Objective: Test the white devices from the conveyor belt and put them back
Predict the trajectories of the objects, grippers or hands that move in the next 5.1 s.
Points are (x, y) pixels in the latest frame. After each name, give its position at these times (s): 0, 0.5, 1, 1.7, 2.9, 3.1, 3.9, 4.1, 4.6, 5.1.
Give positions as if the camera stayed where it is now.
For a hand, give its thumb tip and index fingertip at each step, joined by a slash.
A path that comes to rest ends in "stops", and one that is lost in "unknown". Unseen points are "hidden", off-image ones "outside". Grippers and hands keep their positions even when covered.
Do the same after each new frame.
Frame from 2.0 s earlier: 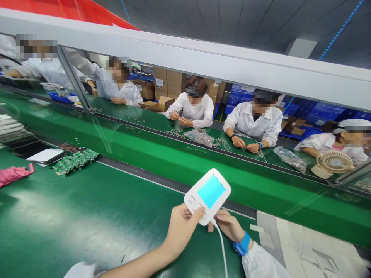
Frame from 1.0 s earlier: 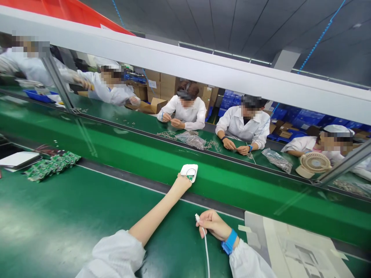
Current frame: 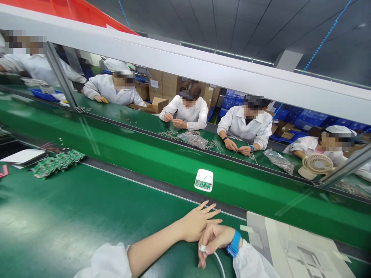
right hand: (209, 252)/(203, 258) (215, 259)/(208, 262) (215, 259)/(208, 261) (213, 259)/(207, 261) (212, 260)/(207, 261) (212, 260)/(206, 259) (210, 258)/(205, 258) stops

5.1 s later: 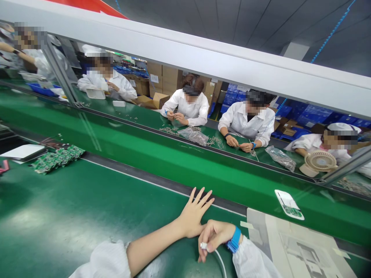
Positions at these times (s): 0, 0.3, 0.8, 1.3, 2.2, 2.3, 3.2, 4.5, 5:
white device with LCD screen: hidden hidden hidden hidden hidden hidden (84, 211) (87, 213) (122, 225)
left hand: (211, 224)/(216, 199) (209, 223)/(216, 199) (211, 224)/(214, 199) (209, 224)/(215, 200) (212, 223)/(215, 198) (212, 223)/(215, 198) (212, 223)/(215, 199) (84, 232)/(74, 209) unknown

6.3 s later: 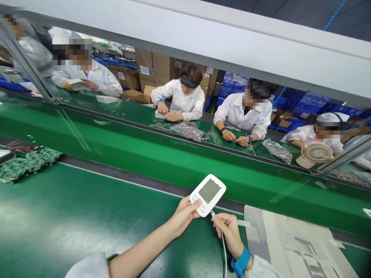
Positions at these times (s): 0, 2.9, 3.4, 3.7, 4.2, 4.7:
white device with LCD screen: (208, 195) hidden hidden hidden (210, 208) (185, 166)
white USB cable: (223, 236) hidden hidden hidden (227, 243) (227, 243)

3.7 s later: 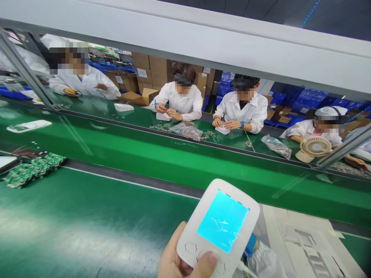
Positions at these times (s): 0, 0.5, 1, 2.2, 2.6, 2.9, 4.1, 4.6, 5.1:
white device with LCD screen: hidden (205, 204) (182, 165) (271, 201) stops

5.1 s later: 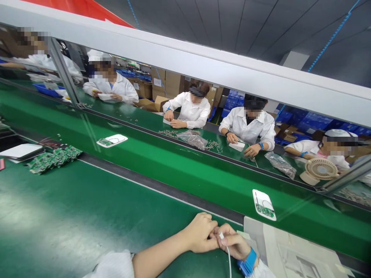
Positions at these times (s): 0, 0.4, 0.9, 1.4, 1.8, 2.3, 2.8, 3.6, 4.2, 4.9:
left hand: (220, 243)/(212, 236) (218, 241)/(211, 235) (221, 244)/(211, 236) (221, 243)/(211, 235) (220, 243)/(211, 235) (220, 243)/(211, 235) (220, 243)/(212, 235) (220, 244)/(211, 235) (220, 242)/(211, 235) (210, 214)/(212, 200)
right hand: (224, 243)/(223, 239) (223, 243)/(223, 239) (223, 242)/(222, 239) (223, 241)/(222, 238) (223, 242)/(222, 238) (223, 241)/(222, 238) (223, 241)/(222, 238) (223, 241)/(222, 237) (223, 241)/(222, 238) (221, 235)/(221, 237)

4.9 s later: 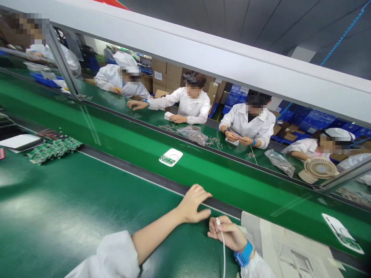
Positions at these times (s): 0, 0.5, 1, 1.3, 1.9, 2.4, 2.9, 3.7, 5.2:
white device with LCD screen: (171, 158) (171, 158) (182, 160) (187, 159) (193, 167) (224, 192) (223, 191) (222, 190) (263, 199)
white USB cable: (224, 241) (222, 240) (221, 238) (222, 239) (217, 235) (218, 234) (219, 234) (219, 233) hidden
left hand: (209, 208)/(211, 195) (182, 171)/(176, 163) (187, 169)/(186, 162) (190, 165)/(188, 161) (192, 172)/(192, 169) (209, 197)/(211, 193) (209, 197)/(212, 193) (209, 197)/(211, 191) (221, 214)/(215, 206)
right hand: (219, 229)/(219, 231) (217, 226)/(217, 230) (217, 225)/(217, 228) (217, 225)/(217, 227) (215, 218)/(212, 223) (212, 216)/(211, 227) stops

